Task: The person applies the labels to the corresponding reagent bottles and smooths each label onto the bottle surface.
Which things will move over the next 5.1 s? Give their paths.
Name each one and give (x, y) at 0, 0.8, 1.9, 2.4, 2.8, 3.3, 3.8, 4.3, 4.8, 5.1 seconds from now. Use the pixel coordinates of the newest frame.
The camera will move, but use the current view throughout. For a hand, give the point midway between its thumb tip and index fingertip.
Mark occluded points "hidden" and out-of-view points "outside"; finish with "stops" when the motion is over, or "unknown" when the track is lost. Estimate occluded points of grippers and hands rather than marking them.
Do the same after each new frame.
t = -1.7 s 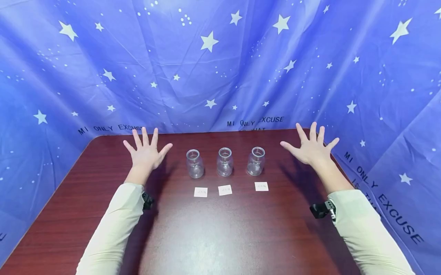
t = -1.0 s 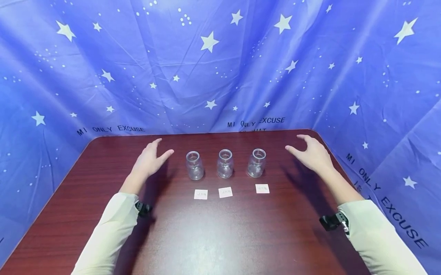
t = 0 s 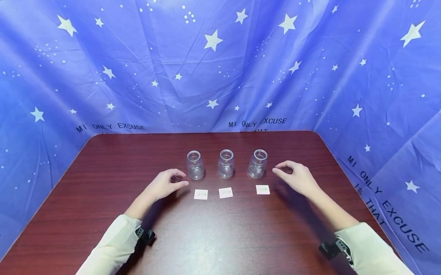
white adhesive label with writing: (201, 195) (201, 195) (200, 195) (200, 195) (199, 195) (199, 189) stops
left hand: (189, 181) (198, 193) (198, 196) (198, 197) (195, 196) (195, 194) (196, 192) (200, 192) stops
right hand: (279, 169) (237, 184) (208, 195) (206, 199) (206, 198) (206, 192) (204, 190) stops

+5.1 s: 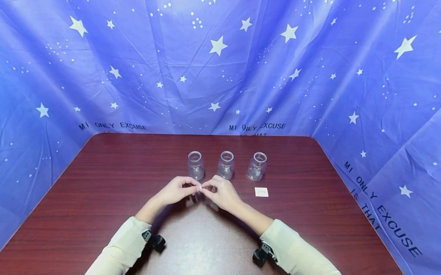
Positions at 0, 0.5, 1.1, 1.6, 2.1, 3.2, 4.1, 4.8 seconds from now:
white adhesive label with writing: (201, 186) (200, 186) (201, 186) (203, 184) (206, 180) (212, 178) (210, 181) (208, 183)
white label backing paper: hidden hidden hidden (202, 186) (201, 184) (197, 191) stops
left hand: (202, 190) (202, 189) (201, 189) (201, 189) (199, 189) (192, 195) (189, 193) (202, 184)
right hand: (204, 190) (204, 189) (206, 189) (211, 186) (215, 182) (222, 179) (219, 181) (216, 183)

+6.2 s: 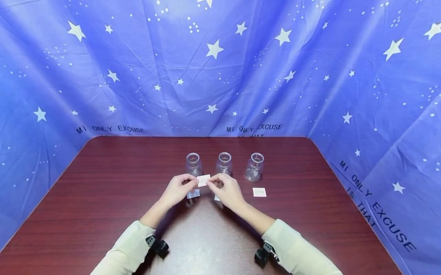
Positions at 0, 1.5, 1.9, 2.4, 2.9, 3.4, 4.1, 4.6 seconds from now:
white adhesive label with writing: (203, 180) (195, 176) stops
left hand: (200, 183) (192, 180) (191, 180) (191, 179) (191, 178) (192, 178) (188, 171) (190, 170)
right hand: (211, 184) (204, 178) (202, 178) (202, 177) (202, 177) (203, 176) (203, 171) (201, 168)

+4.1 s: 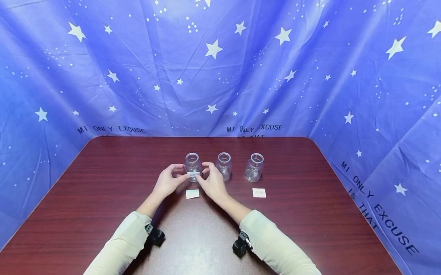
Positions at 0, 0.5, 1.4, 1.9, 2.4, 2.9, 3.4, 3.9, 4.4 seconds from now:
left hand: (188, 172) (190, 170) (189, 172) (188, 169) (188, 169) (188, 178) (204, 187) (219, 197) (219, 196)
right hand: (202, 171) (200, 168) (201, 170) (202, 168) (202, 168) (205, 176) (216, 184) (226, 192) (226, 199)

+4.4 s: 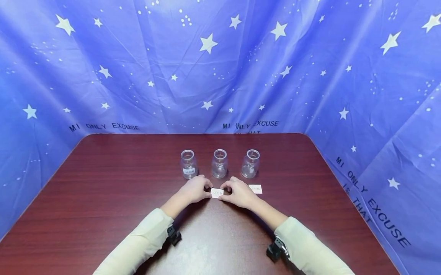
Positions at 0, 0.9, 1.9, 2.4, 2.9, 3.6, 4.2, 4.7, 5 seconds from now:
white adhesive label with writing: (217, 193) (219, 188) (219, 182) (219, 181) (219, 183) (221, 182) (225, 178) (231, 176) (234, 174)
left hand: (215, 194) (216, 191) (216, 188) (219, 187) (221, 187) (221, 186) (221, 187) stops
right hand: (223, 196) (225, 192) (227, 185) (224, 187) (222, 187) (228, 183) (235, 178) (240, 175) (244, 174)

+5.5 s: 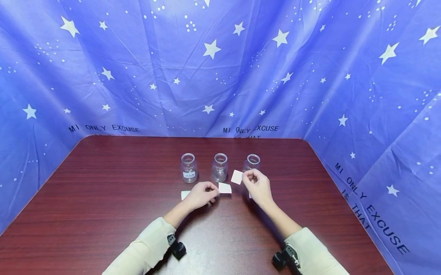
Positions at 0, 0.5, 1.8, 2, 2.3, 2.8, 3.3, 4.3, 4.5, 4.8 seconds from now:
white adhesive label with writing: (237, 177) (235, 179) (233, 182) (233, 182) (232, 182) (229, 183) (225, 185) (225, 181) stops
left hand: (221, 195) (218, 196) (217, 196) (218, 195) (220, 192) (225, 187) (225, 184) (223, 182) stops
right hand: (247, 178) (246, 179) (242, 182) (242, 182) (241, 182) (238, 182) (233, 185) (227, 189) (228, 188) (234, 182)

